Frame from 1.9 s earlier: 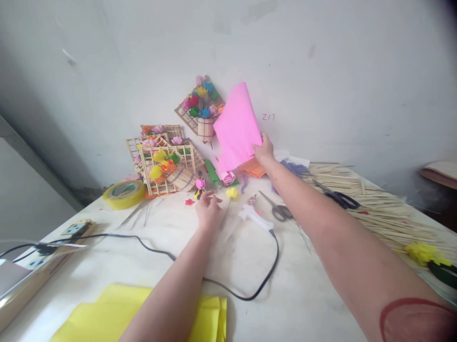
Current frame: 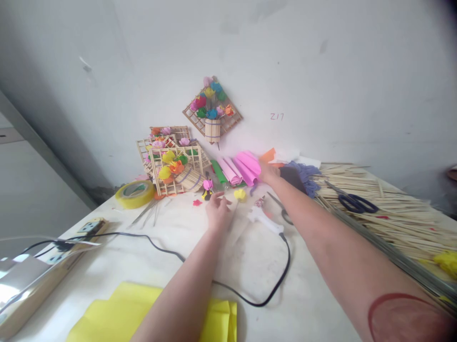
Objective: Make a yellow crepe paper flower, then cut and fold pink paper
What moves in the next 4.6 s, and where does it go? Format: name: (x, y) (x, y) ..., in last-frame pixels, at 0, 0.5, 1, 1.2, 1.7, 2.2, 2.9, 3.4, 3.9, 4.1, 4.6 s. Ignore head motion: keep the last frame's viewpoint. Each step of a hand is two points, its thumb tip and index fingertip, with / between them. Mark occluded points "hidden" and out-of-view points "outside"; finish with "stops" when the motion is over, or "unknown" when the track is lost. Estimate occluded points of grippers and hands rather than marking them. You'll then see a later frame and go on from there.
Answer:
bright pink crepe paper sheet: (248, 166) (248, 167) (246, 167) (262, 170) stops
light pink folded crepe paper: (231, 171) (231, 171) (231, 171) (231, 171) (226, 169) (226, 163) (229, 139) (249, 185) (276, 194) (279, 194) (294, 203)
left hand: (225, 198)/(224, 194) (225, 198)/(224, 194) (225, 198)/(225, 194) (225, 198)/(225, 194) (226, 198)/(225, 194) (225, 198)/(225, 194) (228, 193)/(227, 193) (230, 189)/(232, 181) (235, 191)/(233, 182) (232, 185)/(236, 181) (243, 190)/(242, 182)
right hand: (259, 176)/(259, 166) (262, 177)/(258, 169) (255, 175)/(251, 168) (237, 172)/(239, 169) (229, 180)/(235, 178) (235, 171)/(237, 171) (240, 158)/(240, 157) (247, 185)/(244, 180) (259, 191)/(256, 186) (256, 196)/(253, 190) (254, 197)/(250, 192)

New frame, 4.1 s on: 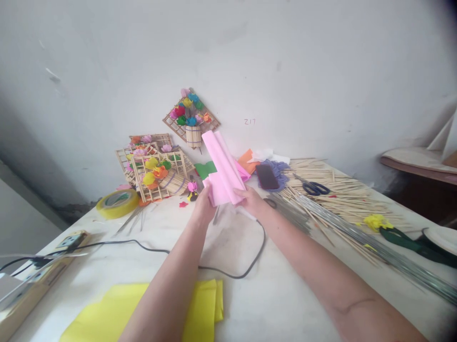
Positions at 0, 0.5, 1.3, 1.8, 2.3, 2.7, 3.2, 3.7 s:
light pink folded crepe paper: (224, 172) (221, 173) (241, 172) (243, 188) (243, 189) (241, 186) (225, 177) (183, 169)
left hand: (212, 183)/(217, 180) (221, 186)/(221, 180) (234, 195)/(229, 185) (225, 192)/(224, 186) (231, 193)/(232, 192) (224, 189)/(224, 188) (226, 191)/(224, 183) (197, 178)/(189, 173)

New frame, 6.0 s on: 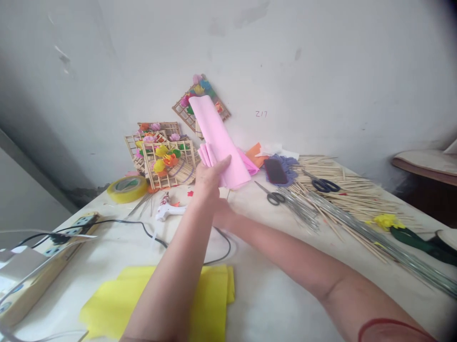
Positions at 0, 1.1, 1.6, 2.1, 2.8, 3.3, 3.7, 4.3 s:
light pink folded crepe paper: (218, 143) (199, 143) (238, 175) (249, 185) (248, 189) (254, 182) (249, 184) (248, 186)
left hand: (230, 158)/(223, 152) (211, 153)/(203, 147) (248, 183)/(239, 179) (244, 190)/(240, 192) unknown
right hand: (206, 208)/(207, 205) (221, 183)/(223, 187) (255, 174)/(246, 184) (257, 196)/(256, 190) (265, 194)/(263, 183) (276, 187)/(273, 175) (268, 184)/(265, 177) (273, 197)/(271, 192)

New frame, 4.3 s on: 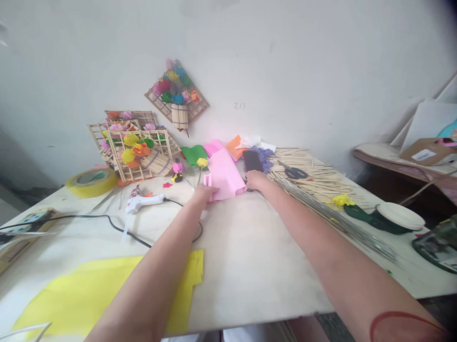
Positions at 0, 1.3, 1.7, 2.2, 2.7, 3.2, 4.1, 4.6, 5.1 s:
small dark-handled scissors: hidden (248, 203) (248, 200) (258, 201) (248, 206) (242, 209) stops
right hand: (248, 185)/(247, 181) (237, 197)/(240, 200) (238, 191)/(241, 199) (250, 194)/(250, 203) (239, 198)/(241, 207) (232, 197)/(234, 207) stops

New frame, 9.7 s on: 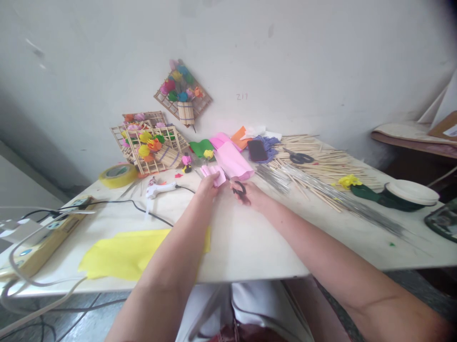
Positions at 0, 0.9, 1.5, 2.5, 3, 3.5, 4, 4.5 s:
right hand: (231, 181)/(232, 188) (236, 176)/(232, 187) (234, 176)/(231, 187) (229, 181)/(230, 189) (224, 186)/(230, 192) (223, 187)/(229, 192) stops

